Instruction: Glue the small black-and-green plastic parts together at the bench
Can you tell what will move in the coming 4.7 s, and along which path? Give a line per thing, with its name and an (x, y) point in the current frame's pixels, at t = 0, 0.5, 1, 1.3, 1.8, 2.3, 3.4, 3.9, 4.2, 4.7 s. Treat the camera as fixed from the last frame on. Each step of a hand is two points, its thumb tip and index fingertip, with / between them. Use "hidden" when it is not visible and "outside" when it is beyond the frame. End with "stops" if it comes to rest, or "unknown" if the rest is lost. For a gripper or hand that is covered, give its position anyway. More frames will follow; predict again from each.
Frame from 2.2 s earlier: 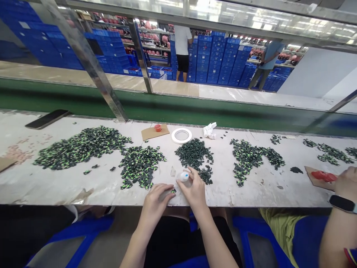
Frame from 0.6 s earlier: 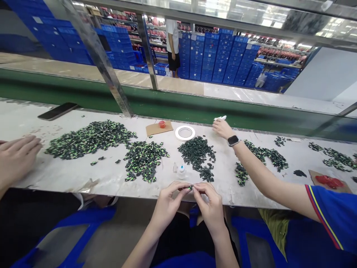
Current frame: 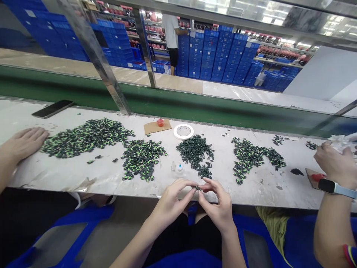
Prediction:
small glue bottle with blue nozzle: (180, 170) (180, 170) (180, 170) (180, 170) (180, 169) (213, 178) (202, 180) (202, 181) (203, 172) (183, 173)
black-and-green plastic part: (197, 188) (199, 192) (234, 172) hidden hidden hidden hidden hidden hidden hidden
tiny dark plastic piece: (198, 188) (200, 193) (235, 173) hidden hidden hidden hidden hidden hidden hidden
left hand: (194, 190)/(199, 187) (196, 194)/(200, 193) (172, 182)/(175, 175) (160, 158)/(173, 155) (165, 158)/(173, 159) (185, 181)/(185, 180) (183, 180)/(184, 178) (183, 181)/(184, 179) (180, 182)/(181, 180) (178, 183)/(179, 182)
right hand: (201, 192)/(202, 179) (202, 195)/(207, 190) (232, 176)/(230, 173) (197, 176)/(203, 164) (177, 175)/(181, 167) (207, 180)/(209, 176) (201, 177)/(202, 187) (203, 177)/(203, 185) (202, 176)/(206, 173) (181, 178)/(187, 167)

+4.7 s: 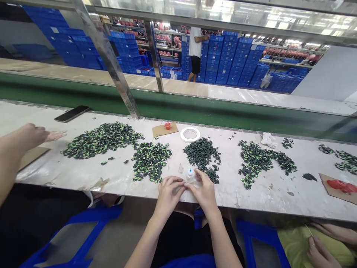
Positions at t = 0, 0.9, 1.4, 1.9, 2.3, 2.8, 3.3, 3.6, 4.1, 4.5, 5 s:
black-and-green plastic part: (187, 182) (181, 179) (194, 182) (197, 188) (198, 188) (198, 187) (199, 189) (199, 191) (202, 193) (204, 194) hidden
tiny dark plastic piece: hidden hidden (212, 181) (200, 188) (201, 189) (200, 189) (200, 190) (199, 191) (202, 193) hidden hidden
left hand: (185, 186)/(187, 185) (179, 179)/(181, 179) (193, 182)/(195, 180) (195, 188)/(201, 186) (197, 189)/(201, 187) (196, 190)/(200, 187) (196, 191)/(200, 187) (198, 194)/(202, 190) (198, 191)/(206, 191) (198, 194)/(207, 193) (166, 162)/(170, 165)
right hand: (189, 181)/(194, 170) (213, 161)/(211, 164) (212, 182)/(211, 180) (202, 187)/(197, 189) (204, 188)/(199, 191) (202, 190)/(197, 189) (203, 193)/(198, 191) (203, 195)/(199, 193) (203, 193)/(201, 194) (207, 196)/(204, 197) (213, 179)/(223, 168)

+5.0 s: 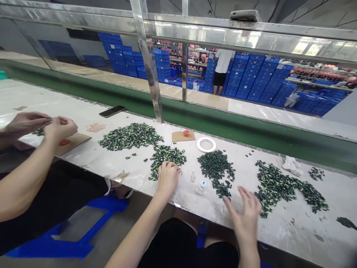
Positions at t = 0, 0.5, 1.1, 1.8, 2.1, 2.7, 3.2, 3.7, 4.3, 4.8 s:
small glue bottle with blue nozzle: (202, 187) (216, 192) (222, 203) (221, 201) (222, 202) (226, 202) (202, 187) stops
black-and-green plastic part: hidden (188, 175) (202, 195) (201, 195) (202, 195) (202, 195) (189, 198) (191, 199) (209, 204) (209, 205)
tiny dark plastic piece: hidden hidden hidden hidden hidden hidden hidden (225, 203) (218, 203) (210, 204)
left hand: (178, 169)/(181, 172) (184, 176)/(189, 177) (199, 195)/(199, 193) (200, 195)/(199, 194) (199, 195)/(199, 194) (200, 195)/(199, 194) (186, 198)/(187, 196) (188, 198)/(191, 198) (205, 204)/(209, 203) (206, 205)/(210, 205)
right hand: (224, 198)/(235, 187) (209, 196)/(213, 194) (222, 201)/(221, 206) (222, 200)/(221, 209) (221, 200)/(220, 210) (226, 201)/(225, 206) (192, 190)/(201, 185) (224, 201)/(226, 203) (220, 204)/(216, 202) (212, 207)/(209, 203)

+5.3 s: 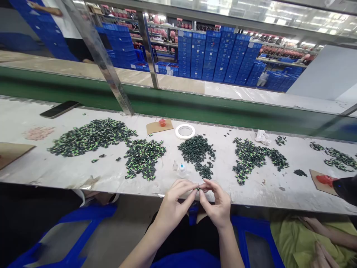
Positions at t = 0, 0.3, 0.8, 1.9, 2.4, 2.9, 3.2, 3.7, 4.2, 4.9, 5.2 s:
small glue bottle with blue nozzle: (182, 168) (182, 168) (182, 168) (191, 172) (215, 182) (203, 184) (202, 183) (202, 183) (202, 183) (193, 172) (183, 171)
black-and-green plastic part: hidden hidden hidden hidden hidden (186, 182) (186, 182) (186, 182) (186, 182) (178, 183) (177, 184)
left hand: (196, 191)/(201, 187) (196, 191)/(202, 187) (195, 192)/(199, 184) (157, 163)/(160, 164) (187, 182)/(188, 182) (184, 184)/(185, 178) (184, 184)/(184, 179) (184, 184)/(185, 180) (185, 184)/(185, 180) (177, 185)/(177, 181) (176, 185)/(176, 181)
right hand: (202, 191)/(201, 181) (201, 192)/(202, 179) (201, 193)/(201, 183) (187, 176)/(193, 174) (217, 182)/(214, 184) (202, 183)/(204, 188) (201, 182)/(203, 189) (202, 182)/(204, 191) (202, 181)/(205, 191) (188, 177)/(197, 168) (181, 177)/(192, 162)

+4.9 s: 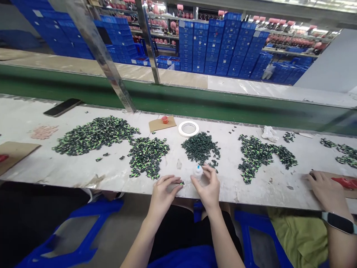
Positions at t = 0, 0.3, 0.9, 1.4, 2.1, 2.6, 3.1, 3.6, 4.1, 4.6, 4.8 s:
small glue bottle with blue nozzle: (198, 173) (187, 171) (188, 170) (188, 170) (188, 170) (188, 170) (188, 170) (188, 170) (187, 170) (213, 178) (221, 182)
black-and-green plastic part: (182, 182) (181, 183) (183, 183) (196, 185) (199, 190) (200, 193) (205, 189) hidden hidden hidden hidden
tiny dark plastic piece: hidden hidden hidden (198, 185) (200, 191) (201, 193) (206, 189) hidden hidden hidden hidden
left hand: (181, 184)/(182, 180) (180, 184)/(180, 180) (180, 185)/(182, 184) (192, 186)/(197, 185) (196, 193)/(201, 191) (197, 196)/(202, 194) (196, 191)/(198, 182) (157, 174)/(157, 172) (159, 163)/(160, 165) (179, 170)/(181, 173) (188, 176)/(191, 178)
right hand: (193, 176)/(201, 168) (185, 176)/(197, 161) (217, 172)/(214, 174) (199, 187)/(196, 187) (202, 192)/(202, 200) (201, 196)/(202, 200) (207, 191)/(207, 196) (233, 176)/(238, 172) (184, 174)/(189, 168) (210, 180)/(212, 179) (223, 179)/(218, 179)

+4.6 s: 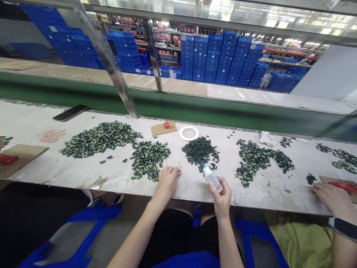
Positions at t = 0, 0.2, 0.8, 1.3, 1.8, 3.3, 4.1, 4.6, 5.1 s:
small glue bottle with blue nozzle: (211, 179) (219, 183) (208, 184) (207, 184) (207, 184) (183, 170) stops
black-and-green plastic part: hidden (190, 182) (190, 181) (190, 182) (190, 181) (177, 189) (192, 186) (196, 191) (203, 190)
tiny dark plastic piece: hidden hidden hidden hidden hidden hidden (213, 179) (198, 189) (204, 190)
left hand: (178, 173)/(181, 176) (188, 179)/(191, 181) (188, 183)/(189, 180) (188, 183)/(188, 180) (188, 183)/(189, 180) (177, 191)/(174, 189) (191, 190)/(190, 186) (195, 193)/(195, 188) (203, 193)/(199, 181)
right hand: (209, 182)/(210, 181) (221, 181)/(217, 182) (207, 182)/(207, 191) (206, 181)/(207, 191) (207, 181)/(208, 192) (203, 183)/(205, 172) (215, 180)/(210, 179) (200, 191)/(197, 190) (206, 193)/(204, 194)

